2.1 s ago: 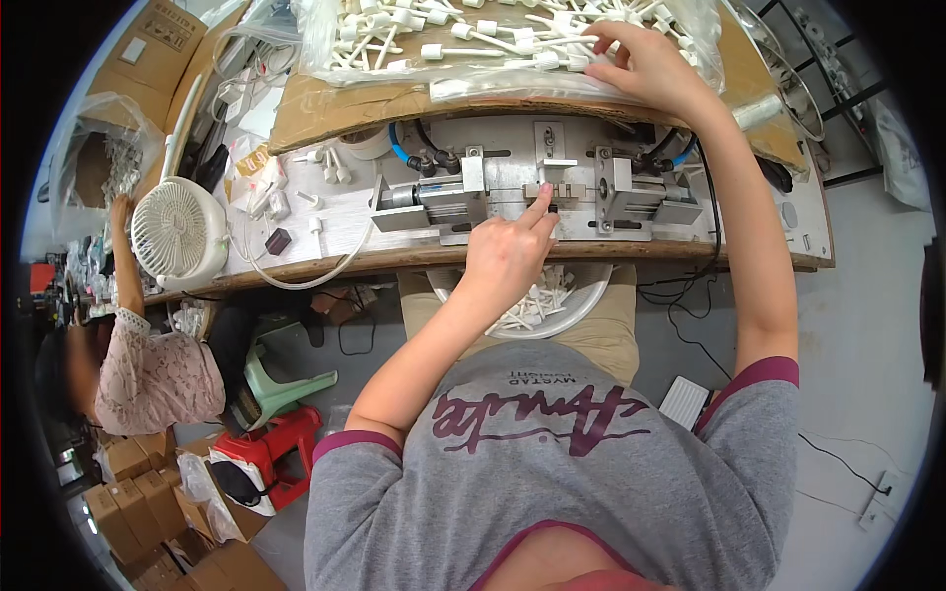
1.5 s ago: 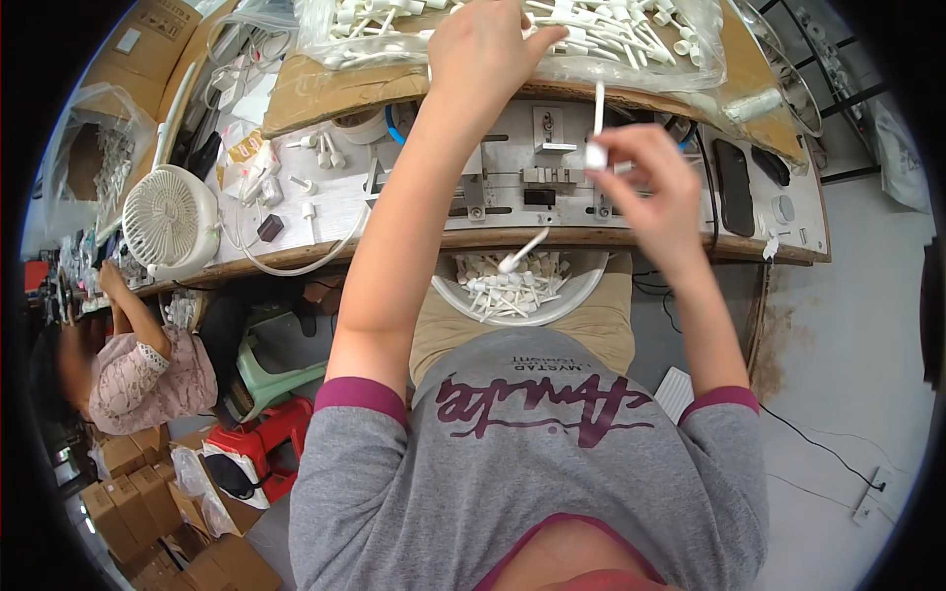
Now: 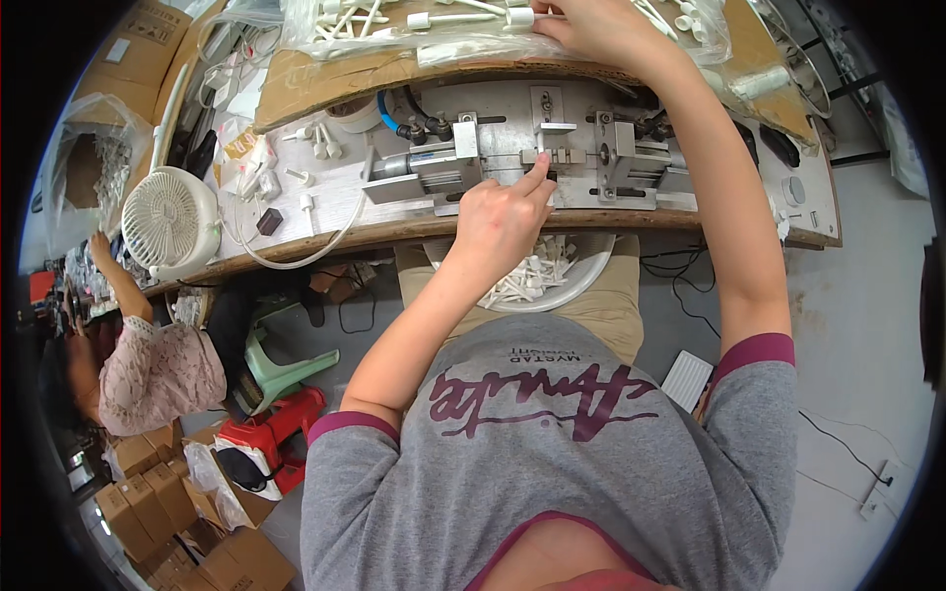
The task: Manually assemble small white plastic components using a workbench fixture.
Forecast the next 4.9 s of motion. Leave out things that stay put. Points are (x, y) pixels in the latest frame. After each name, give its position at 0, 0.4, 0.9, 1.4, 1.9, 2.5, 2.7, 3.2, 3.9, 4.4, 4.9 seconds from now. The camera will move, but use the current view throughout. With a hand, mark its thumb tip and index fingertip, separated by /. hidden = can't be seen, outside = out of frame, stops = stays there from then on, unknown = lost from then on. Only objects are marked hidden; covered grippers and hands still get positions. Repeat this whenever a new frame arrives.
white plastic stem with cap: (529, 16) (550, 14) (552, 135) (541, 156) (546, 176) hidden hidden hidden hidden hidden hidden
white plastic stem with cap: hidden hidden (602, 106) (628, 139) (590, 162) (539, 154) (540, 149) hidden hidden hidden hidden
white plastic stem with cap: hidden hidden hidden hidden hidden hidden (476, 46) (540, 160) hidden hidden hidden
white plastic stem with cap: hidden hidden hidden hidden hidden hidden hidden hidden (607, 68) (540, 174) (539, 164)
white plastic stem with cap: hidden hidden hidden hidden hidden hidden hidden hidden (599, 34) (608, 125) (607, 179)
white plastic stem with cap: hidden hidden hidden hidden hidden hidden hidden hidden (638, 79) (667, 145) (665, 152)
white plastic stem with cap: hidden hidden hidden hidden hidden hidden hidden hidden (662, 111) (689, 178) (693, 168)
left hand: (546, 213)/(547, 188) (569, 195)/(567, 166) (561, 176)/(560, 126) (548, 212)/(548, 191) (562, 153)/(542, 118) (464, 18)/(458, 3) (508, 70)/(482, 41) (539, 217)/(544, 197) (559, 156)/(546, 98) (543, 223)/(546, 195) (547, 223)/(551, 187)
right hand: (543, 19)/(548, 11) (557, 22)/(561, 17) (561, 118)/(554, 125) (659, 125)/(601, 126) (590, 203)/(594, 180) (552, 208)/(551, 198) (546, 202)/(549, 184) (585, 17)/(584, 6) (595, 73)/(591, 52) (625, 136)/(619, 120) (645, 145)/(635, 137)

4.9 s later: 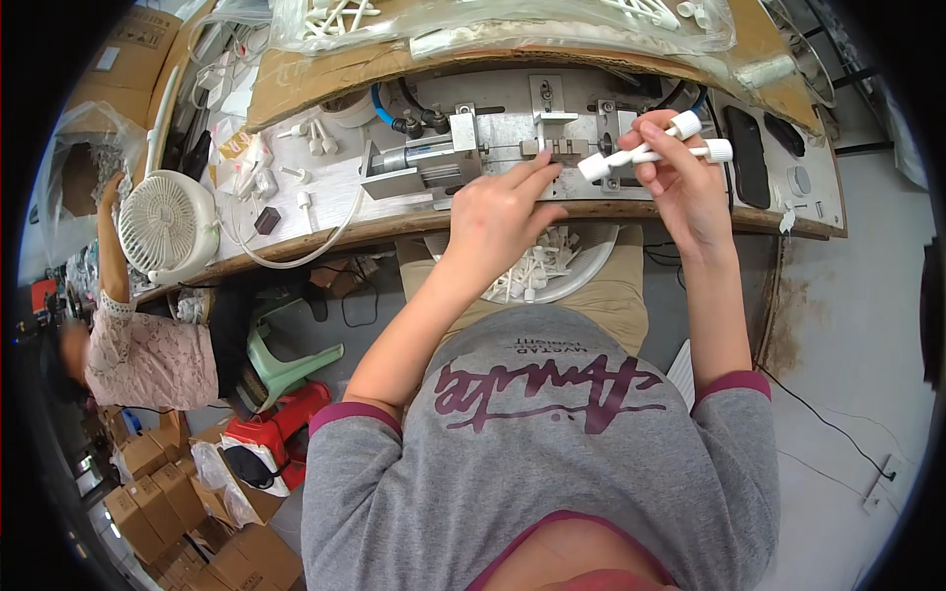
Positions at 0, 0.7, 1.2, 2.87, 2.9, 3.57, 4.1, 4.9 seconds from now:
white plastic stem with cap: (610, 163) (541, 146) hidden hidden hidden hidden hidden hidden
white plastic stem with cap: (670, 134) (663, 155) (571, 167) hidden hidden hidden hidden hidden
white plastic stem with cap: (699, 151) (690, 186) (606, 215) (548, 143) (549, 143) hidden hidden hidden
round basin of white parts: (535, 264) (535, 264) (535, 264) (535, 264) (535, 264) (535, 264) (523, 241) (515, 242)
left hand: (550, 209)/(553, 172) (545, 201)/(550, 177) (570, 212)/(568, 171) outside/(553, 553) outside/(552, 556) (520, 373)/(544, 376) (463, 243)/(446, 230) (488, 268)/(479, 248)
right hand: (649, 127)/(638, 120) (634, 145)/(630, 127) (593, 192)/(584, 159) (550, 201)/(554, 183) (551, 202)/(555, 183) (555, 248)/(551, 227) (575, 278)/(568, 265) (562, 256)/(556, 240)

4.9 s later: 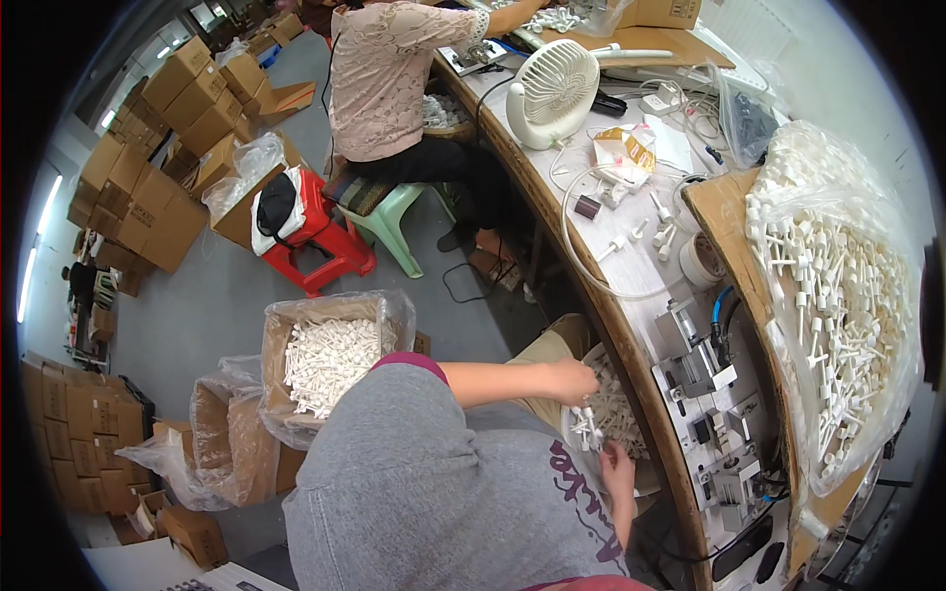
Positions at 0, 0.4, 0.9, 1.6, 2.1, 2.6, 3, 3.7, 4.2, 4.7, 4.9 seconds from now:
white plastic stem with cap: hidden hidden hidden (782, 406) (716, 420) (718, 421) (674, 436) hidden hidden hidden hidden
white plastic stem with cap: hidden hidden hidden (827, 377) (818, 386) (801, 464) (721, 430) (716, 434) hidden hidden hidden
white plastic stem with cap: hidden hidden hidden hidden hidden hidden hidden (804, 383) (716, 422) hidden hidden
round basin of white parts: (603, 414) (608, 445) stops
left hand: (579, 402)/(592, 388) (830, 378)/(836, 356) (797, 367)/(796, 358) (762, 419)/(765, 411) (672, 442)/(688, 438) (676, 445)/(693, 436) (823, 360)/(825, 336) (793, 398)/(811, 387) (674, 441)/(692, 436) (677, 438)/(688, 434) (679, 446)/(683, 441)
right hand: (601, 454)/(610, 443) (624, 458)/(637, 437) (711, 481)/(721, 465) (809, 376)/(833, 377) (817, 394)/(821, 392) (788, 462)/(800, 454) (678, 455)/(694, 450) (758, 437)/(770, 436) (819, 408)/(828, 402) (814, 432)/(824, 434) (829, 433)/(837, 429)

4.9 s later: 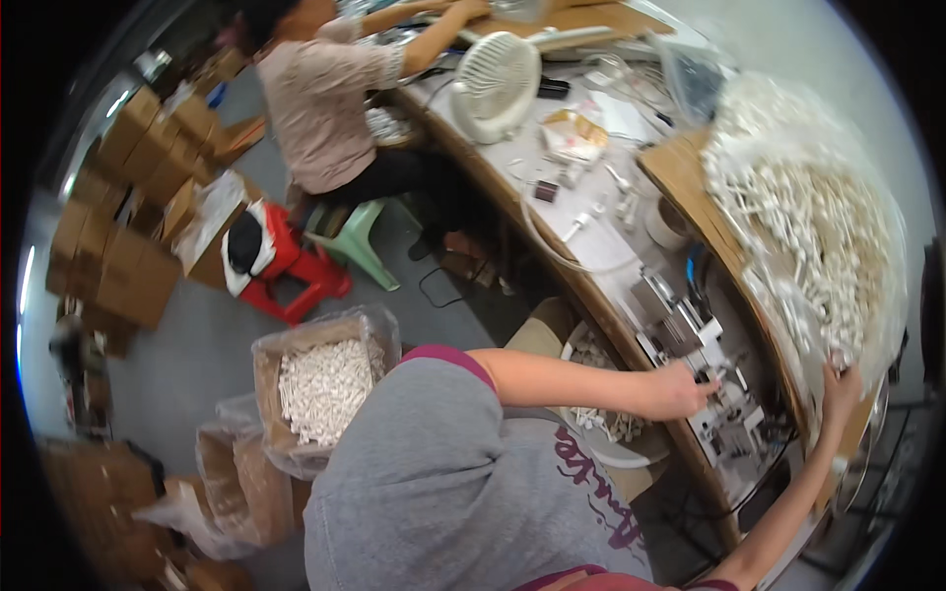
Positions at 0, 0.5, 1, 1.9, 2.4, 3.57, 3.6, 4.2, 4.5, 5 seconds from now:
white plastic stem with cap: hidden (854, 376) (713, 381) (719, 376) hidden hidden hidden hidden hidden hidden
white plastic stem with cap: hidden hidden (772, 429) (708, 424) (708, 376) hidden hidden hidden hidden hidden
white plastic stem with cap: hidden hidden (779, 442) (719, 432) (738, 436) (711, 372) (710, 371) hidden hidden hidden
white plastic stem with cap: hidden hidden hidden (749, 421) (759, 423) (738, 434) (738, 434) (723, 376) (708, 375) (711, 372)
left hand: (682, 404)/(684, 398) (726, 426)/(745, 386) (691, 414)/(708, 396) (690, 431)/(716, 410) (674, 399)/(691, 391) (678, 402)/(691, 392) (678, 402)/(691, 392) (697, 403)/(717, 388) (671, 400)/(686, 393) (674, 400)/(689, 392)
right hand: (830, 363)/(837, 357) (842, 362)/(848, 354) (770, 408)/(781, 401) (720, 430)/(735, 414) (738, 429)/(752, 415) (737, 430)/(743, 419) (736, 430)/(740, 420) (801, 356)/(803, 350) (798, 327)/(808, 299) (789, 306)/(797, 306)

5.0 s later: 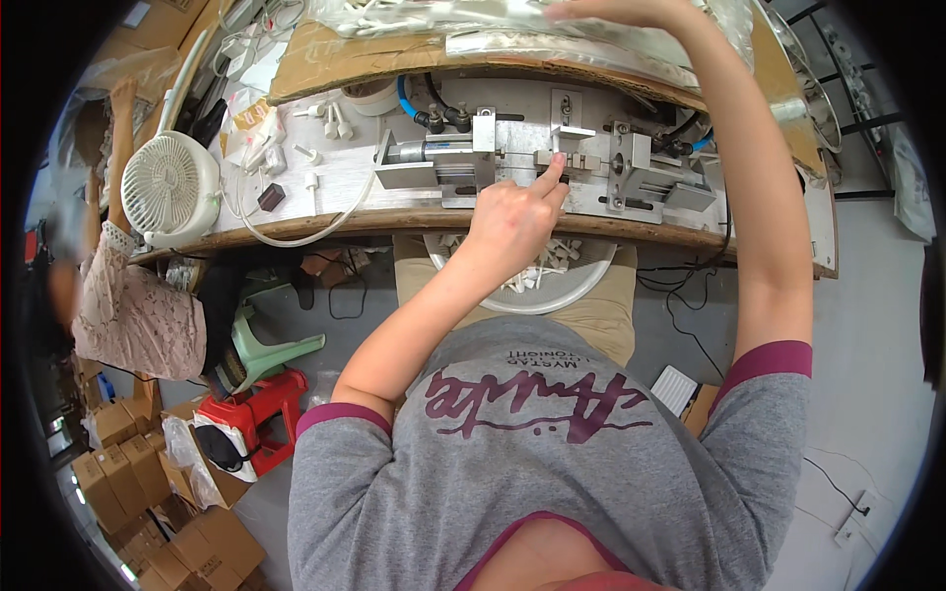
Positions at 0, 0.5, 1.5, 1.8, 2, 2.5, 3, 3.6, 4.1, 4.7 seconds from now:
white plastic stem with cap: (557, 151) (567, 195) hidden hidden hidden hidden hidden hidden hidden hidden
white plastic stem with cap: hidden (578, 12) (559, 165) (554, 157) (555, 156) hidden hidden hidden hidden hidden
white plastic stem with cap: hidden hidden hidden hidden (671, 70) (555, 168) (545, 155) hidden hidden hidden
white plastic stem with cap: hidden hidden hidden hidden hidden (641, 168) (685, 225) (601, 155) (540, 156) (531, 161)
left hand: (551, 211)/(556, 191) (577, 239)/(574, 212) (560, 217)/(563, 190) (552, 210)/(557, 189) (552, 213)/(557, 189) (551, 212)/(558, 183) (543, 209)/(546, 188) outside (547, 18)/(539, 7) (489, 126)/(492, 96)
right hand: (563, 16)/(578, 9) (602, 22)/(596, 6) (635, 33)/(640, 23) (654, 34)/(652, 15) (667, 61)/(665, 51) (621, 166)/(612, 151) (669, 158)/(674, 151) (605, 179)/(611, 150) (550, 212)/(547, 196) (564, 141)/(569, 110)

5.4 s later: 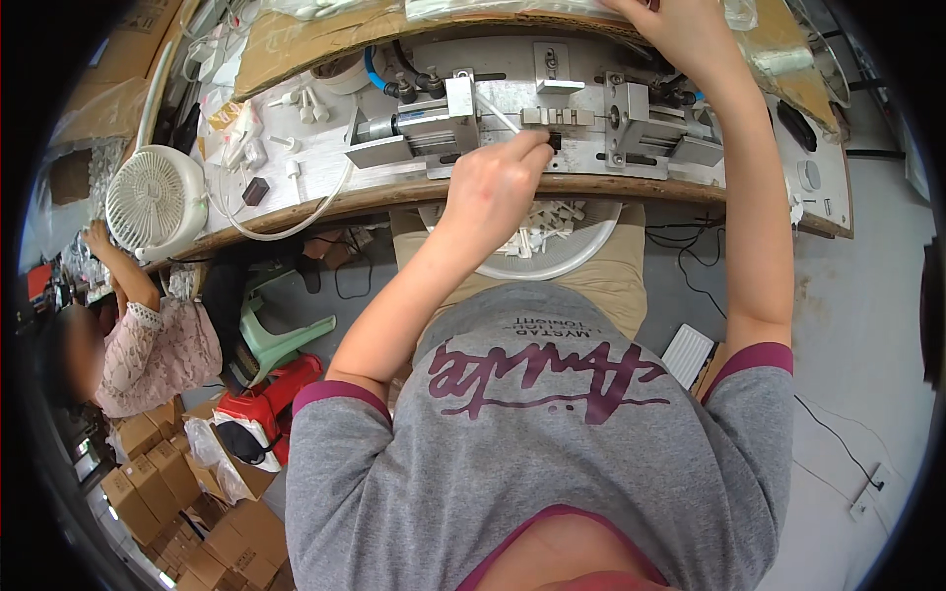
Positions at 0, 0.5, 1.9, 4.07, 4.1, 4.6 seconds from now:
white plastic stem with cap: (501, 117) (486, 123) (542, 119) (497, 148) (497, 148) hidden
white plastic stem with cap: hidden hidden hidden (366, 102) (364, 107) (424, 189)
left hand: (541, 166)/(547, 152) (515, 166)/(515, 144) (539, 177)/(553, 152) (386, 156)/(372, 114) (381, 162)/(366, 121) (436, 232)/(429, 205)
right hand: outside outside (612, 1)/outside outside outside outside

